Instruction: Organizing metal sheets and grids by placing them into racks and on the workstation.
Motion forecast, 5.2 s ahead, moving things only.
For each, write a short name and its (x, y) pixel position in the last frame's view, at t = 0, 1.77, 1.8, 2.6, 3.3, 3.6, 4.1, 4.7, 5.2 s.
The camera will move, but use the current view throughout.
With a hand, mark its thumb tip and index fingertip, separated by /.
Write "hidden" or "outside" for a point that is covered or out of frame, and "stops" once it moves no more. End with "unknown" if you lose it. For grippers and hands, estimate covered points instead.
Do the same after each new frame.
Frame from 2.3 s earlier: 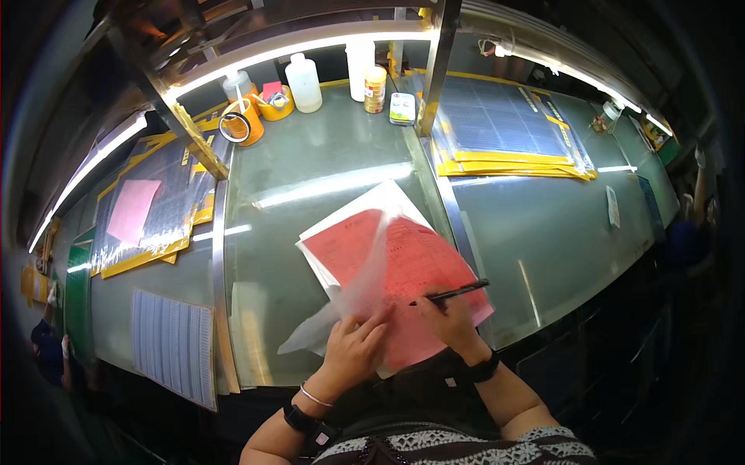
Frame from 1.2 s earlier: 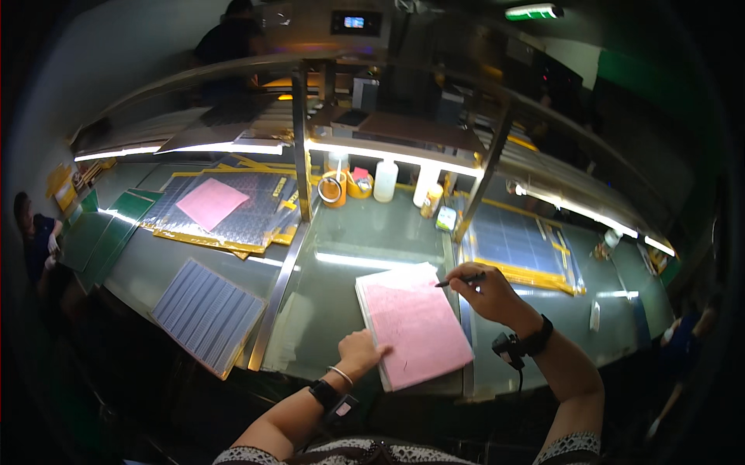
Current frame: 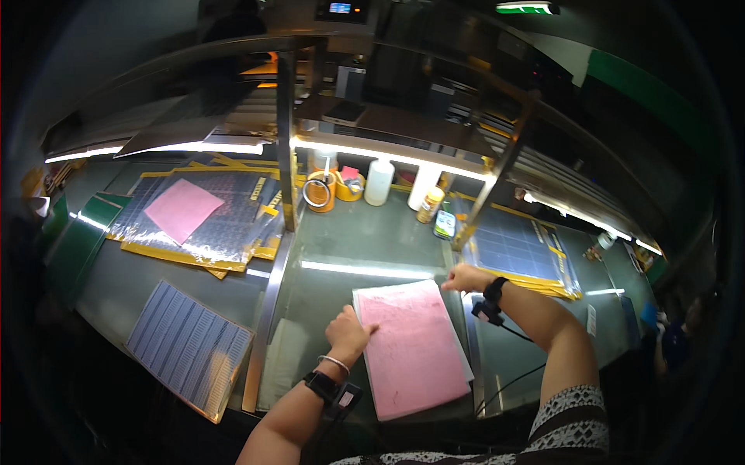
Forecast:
pink paperwork in a clear sleeve: (411, 346) (337, 338) stops
blue-grey metal sheet: (189, 346) (193, 348) (194, 348) (212, 374) (233, 347) (311, 367) (295, 358) (379, 344) (399, 360)
clear film with dark grid pattern: (189, 346) (191, 350) (191, 350) (205, 383) (234, 364) (341, 386) (504, 347) (542, 378) (542, 378)
left hand: (376, 325)/(354, 319) (195, 395)/(198, 404) (201, 396)/(208, 404) (216, 415)/(228, 409) (186, 402)/(214, 392) (275, 395)/(285, 387) (256, 401)/(262, 387) (336, 394)/(337, 380) (307, 384)/(355, 363)
right hand: (443, 288)/(454, 286) (463, 146)/(457, 159) (460, 147)/(454, 161) (256, 450)/(243, 431) (243, 445)/(242, 437) (320, 405)/(323, 404) (554, 358)/(549, 360) (502, 408)/(492, 401) (391, 443)/(393, 425)

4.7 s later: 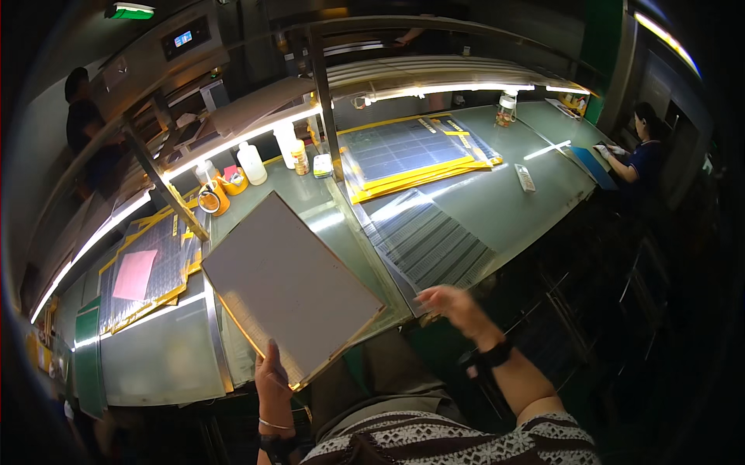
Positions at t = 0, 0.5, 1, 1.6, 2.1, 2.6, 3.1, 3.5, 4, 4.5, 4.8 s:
pink paperwork in a clear sleeve: (273, 303) (273, 303) (273, 303) (273, 303) (273, 303) (273, 303) (273, 303) (273, 303) (273, 303) (246, 307) (254, 306)
blue-grey metal sheet: (289, 288) (293, 291) (297, 318) (249, 311) (278, 297) (280, 296) (267, 273) (417, 272) (623, 291) (545, 332) (539, 328)
clear film with dark grid pattern: hidden (292, 290) (298, 315) (413, 208) (434, 250) (422, 247) stops
left hand: (269, 343)/(271, 333) (233, 340)/(267, 310) (255, 355)/(274, 332) (235, 356)/(234, 344) (256, 328)/(257, 325) (258, 327)/(263, 320) (234, 311)/(235, 296) (329, 303)/(330, 284) (386, 341)/(389, 328) (235, 359)/(226, 346) (252, 362)/(239, 350)
right hand: (433, 297)/(424, 295) (315, 366)/(300, 346) (313, 365)/(315, 363) (493, 216)/(490, 220) (504, 248)/(500, 252) (433, 313)/(431, 311) (397, 321)/(394, 317) (449, 358)/(443, 356) (599, 337)/(593, 345) (535, 349)/(536, 355) (532, 345)/(533, 350)

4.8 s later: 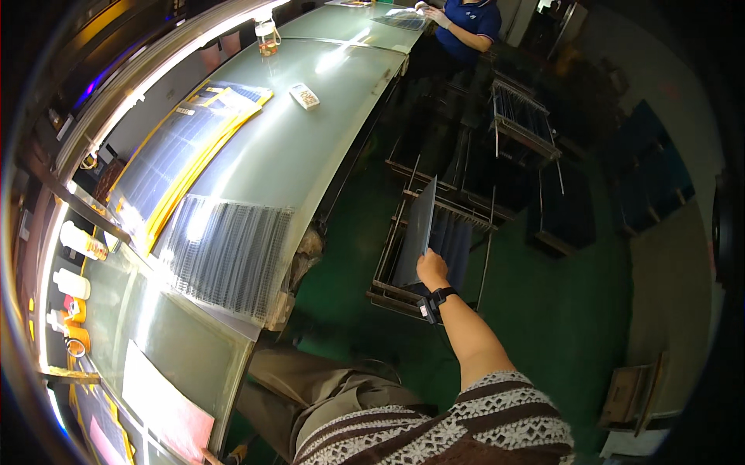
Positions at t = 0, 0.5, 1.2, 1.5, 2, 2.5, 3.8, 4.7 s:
pink paperwork in a clear sleeve: (165, 407) (164, 393) (132, 407) (117, 412) (124, 402) (136, 409) (203, 386) (202, 366)
left hand: (204, 454)/(187, 455) (212, 423)/(196, 426) (211, 416)/(195, 418) (209, 416)/(194, 417) (207, 414)/(192, 415) (206, 419)/(191, 418) (197, 416)/(187, 410) (193, 405)/(181, 404)
right hand: (422, 254)/(426, 257) (421, 257)/(424, 259) (420, 260)/(425, 264) (421, 256)/(426, 259) (412, 258)/(417, 258) (406, 314)/(408, 311) (427, 322)/(428, 320) (446, 328)/(448, 326)

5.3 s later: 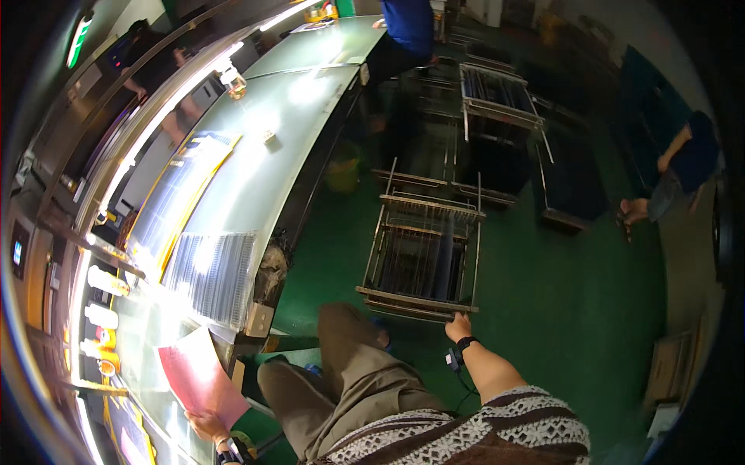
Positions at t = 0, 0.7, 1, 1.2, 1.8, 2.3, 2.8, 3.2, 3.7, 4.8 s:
pink paperwork in a clear sleeve: (201, 378) (166, 294) (327, 241) (351, 224) (347, 260) (325, 276) (314, 298) (327, 304) (326, 303) (366, 249)
blue-grey metal sheet: (443, 258) (443, 258) (443, 258) (445, 254) (452, 241) (490, 260) (454, 271) (453, 233) (437, 244) (432, 241)
left hand: (193, 409)/(185, 408) (164, 350)/(157, 344) (321, 256)/(330, 259) (349, 256)/(360, 259) (338, 277)/(345, 280) (324, 305)/(334, 308) (315, 326)/(324, 328) (320, 324)/(327, 328) (315, 322)/(323, 326) (352, 250)/(361, 255)
right hand: (449, 322)/(456, 314) (454, 310)/(451, 312) (443, 296)/(442, 295) (431, 281)/(435, 280) (463, 264)/(467, 270) (522, 319)/(514, 328) (489, 333)/(485, 344) (459, 263)/(466, 271) (442, 258)/(448, 263) (426, 273)/(432, 270)

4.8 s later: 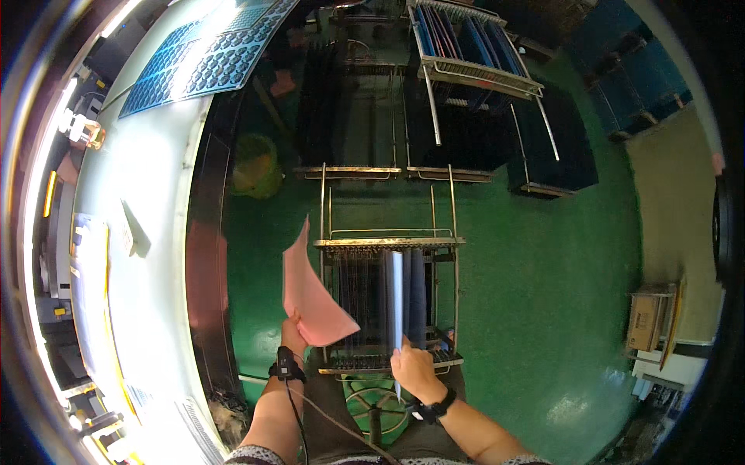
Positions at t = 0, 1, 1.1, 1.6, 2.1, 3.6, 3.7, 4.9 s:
pink paperwork in a clear sleeve: (312, 296) (319, 277) (318, 277) (527, 330) (623, 387) (646, 425) (645, 426) (654, 419)
slotted metal rack: (387, 302) (381, 303) (379, 306) (511, 352) (591, 418) (629, 445) (630, 444) (645, 432)
left hand: (295, 306)/(308, 304) (313, 305)/(317, 298) (306, 308)/(311, 302) (430, 331)/(431, 333) (613, 373)/(607, 365) (649, 416)/(649, 408) (648, 417)/(648, 409) (657, 414)/(655, 410)
right hand: (395, 353)/(402, 342) (449, 325)/(445, 326) (446, 332)/(443, 334) (490, 394)/(486, 395) (532, 456)/(538, 453) (603, 455)/(603, 453) (604, 455)/(604, 454) (625, 448)/(625, 446)

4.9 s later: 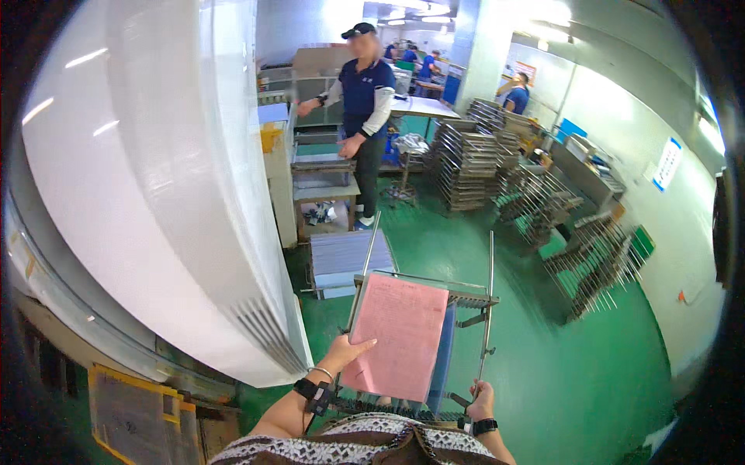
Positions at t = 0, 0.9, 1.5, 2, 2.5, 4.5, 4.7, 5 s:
pink paperwork in a clear sleeve: (396, 337) (345, 260) (344, 250) (352, 252) (348, 251) hidden hidden hidden
slotted metal rack: (442, 346) (369, 255) (352, 254) (362, 238) (357, 234) hidden hidden hidden
left hand: (373, 343)/(365, 340) (334, 276)/(336, 288) (354, 278)/(347, 280) (359, 281)/(355, 292) (438, 333)/(436, 332) outside unknown
right hand: (480, 382)/(476, 381) (409, 255)/(410, 256) (378, 246)/(375, 244) (373, 227)/(367, 226) (418, 234)/(419, 238) (246, 463)/(240, 460) (225, 462)/(221, 457) unknown

